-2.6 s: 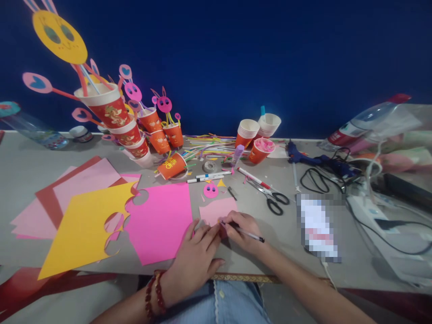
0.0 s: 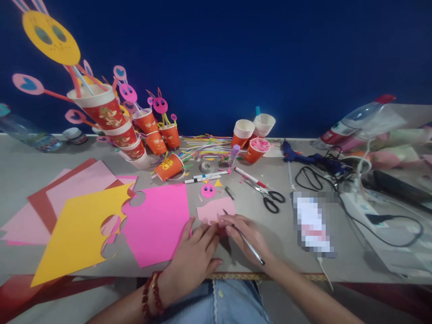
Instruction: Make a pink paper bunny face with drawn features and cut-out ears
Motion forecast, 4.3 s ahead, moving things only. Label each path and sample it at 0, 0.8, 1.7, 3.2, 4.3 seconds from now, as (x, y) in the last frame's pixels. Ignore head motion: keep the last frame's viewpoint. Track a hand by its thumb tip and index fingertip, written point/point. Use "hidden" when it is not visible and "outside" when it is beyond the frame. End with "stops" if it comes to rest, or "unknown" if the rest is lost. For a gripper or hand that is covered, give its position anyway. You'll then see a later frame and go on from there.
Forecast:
black and white pen: (246, 240) (244, 243) (247, 250) (247, 255) (242, 243)
left hand: (224, 260)/(220, 235) (219, 249)/(220, 233) (211, 238)/(219, 232) (211, 238)/(221, 230) (227, 268)/(225, 246)
right hand: (227, 225)/(218, 220) (228, 229)/(219, 227) (228, 239)/(226, 244) (231, 235)/(223, 234) (226, 226)/(221, 229)

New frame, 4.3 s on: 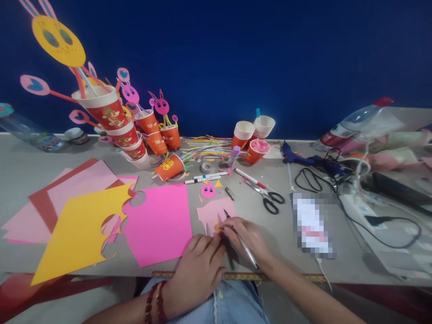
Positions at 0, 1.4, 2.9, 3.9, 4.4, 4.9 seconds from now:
black and white pen: (243, 243) (232, 216) (228, 213) (231, 209) (231, 209) (241, 202)
left hand: (227, 267)/(225, 246) (231, 279)/(223, 247) (232, 283)/(224, 248) (235, 286)/(223, 249) (234, 287)/(223, 249) (232, 284)/(223, 250)
right hand: (227, 226)/(222, 229) (224, 227)/(222, 231) (221, 223)/(219, 227) (222, 217)/(220, 221) (222, 216)/(220, 220) (227, 207)/(226, 213)

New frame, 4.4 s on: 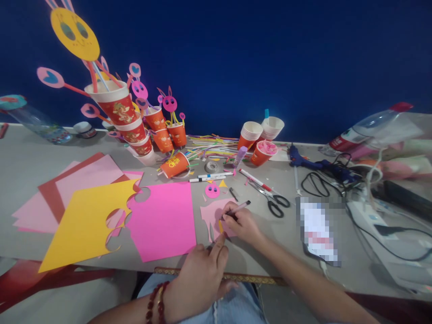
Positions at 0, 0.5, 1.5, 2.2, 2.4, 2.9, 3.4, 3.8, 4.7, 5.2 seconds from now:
light pink paper sheet: (214, 215) (218, 216) (228, 221) stops
black and white pen: (236, 210) (246, 204) (251, 209) (258, 205) (260, 206) (264, 206) (269, 205) (266, 206) (251, 192) (218, 165)
black pen cap: (234, 193) (234, 193) (234, 193) (234, 193) (234, 193) (234, 193) (237, 197) (237, 196) (238, 191) (220, 181)
small yellow paper ear template: (221, 227) (220, 228) (222, 249) (225, 260) (224, 260) (224, 185) hidden hidden hidden (225, 183)
left hand: (236, 288)/(225, 250) (233, 286)/(225, 250) (219, 253)/(221, 248) (219, 257)/(222, 257) (219, 257)/(222, 258) (224, 178)/(226, 182) (233, 193)/(234, 194) (236, 192)/(237, 194) (232, 190)/(237, 191) (212, 173)/(214, 171)
right hand: (226, 217)/(224, 220) (231, 207)/(230, 214) (236, 206)/(229, 206) (245, 202)/(237, 202) (246, 202)/(238, 201) (251, 196)/(246, 193) (257, 195)/(254, 202) (255, 197)/(253, 203) (255, 195)/(243, 186) (255, 193)/(250, 199)

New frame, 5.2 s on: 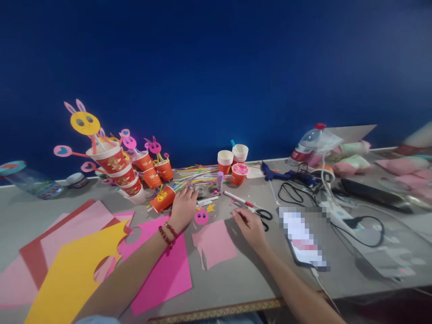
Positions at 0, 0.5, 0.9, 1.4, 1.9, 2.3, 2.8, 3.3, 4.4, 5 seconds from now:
light pink paper sheet: (215, 244) (215, 244) (214, 242) (213, 244) (211, 235) (203, 224) (200, 222) (199, 207) (185, 197) (189, 200)
black pen cap: (205, 206) (191, 200) (191, 200) (191, 200) (191, 200) (191, 200) (191, 200) hidden hidden hidden
black-handled scissors: (258, 213) (258, 213) (258, 213) (258, 213) (258, 213) (256, 216) (255, 220) (230, 208) (206, 235) (206, 233)
left hand: (197, 200)/(200, 198) (199, 251)/(199, 227) (197, 249)/(204, 232) (197, 249)/(201, 227) (198, 231)/(195, 248) (192, 224)/(191, 236) (188, 222)/(191, 226) (187, 210)/(190, 213) (188, 210)/(193, 219) (192, 215)/(196, 224)
right hand: (235, 211)/(233, 218) (267, 223)/(264, 221) (230, 240)/(221, 227) (229, 237)/(220, 230) (228, 222)/(226, 209) (268, 223)/(265, 221) (262, 227)/(261, 226) (218, 217)/(225, 214) (206, 245)/(208, 244) (204, 242)/(210, 244)

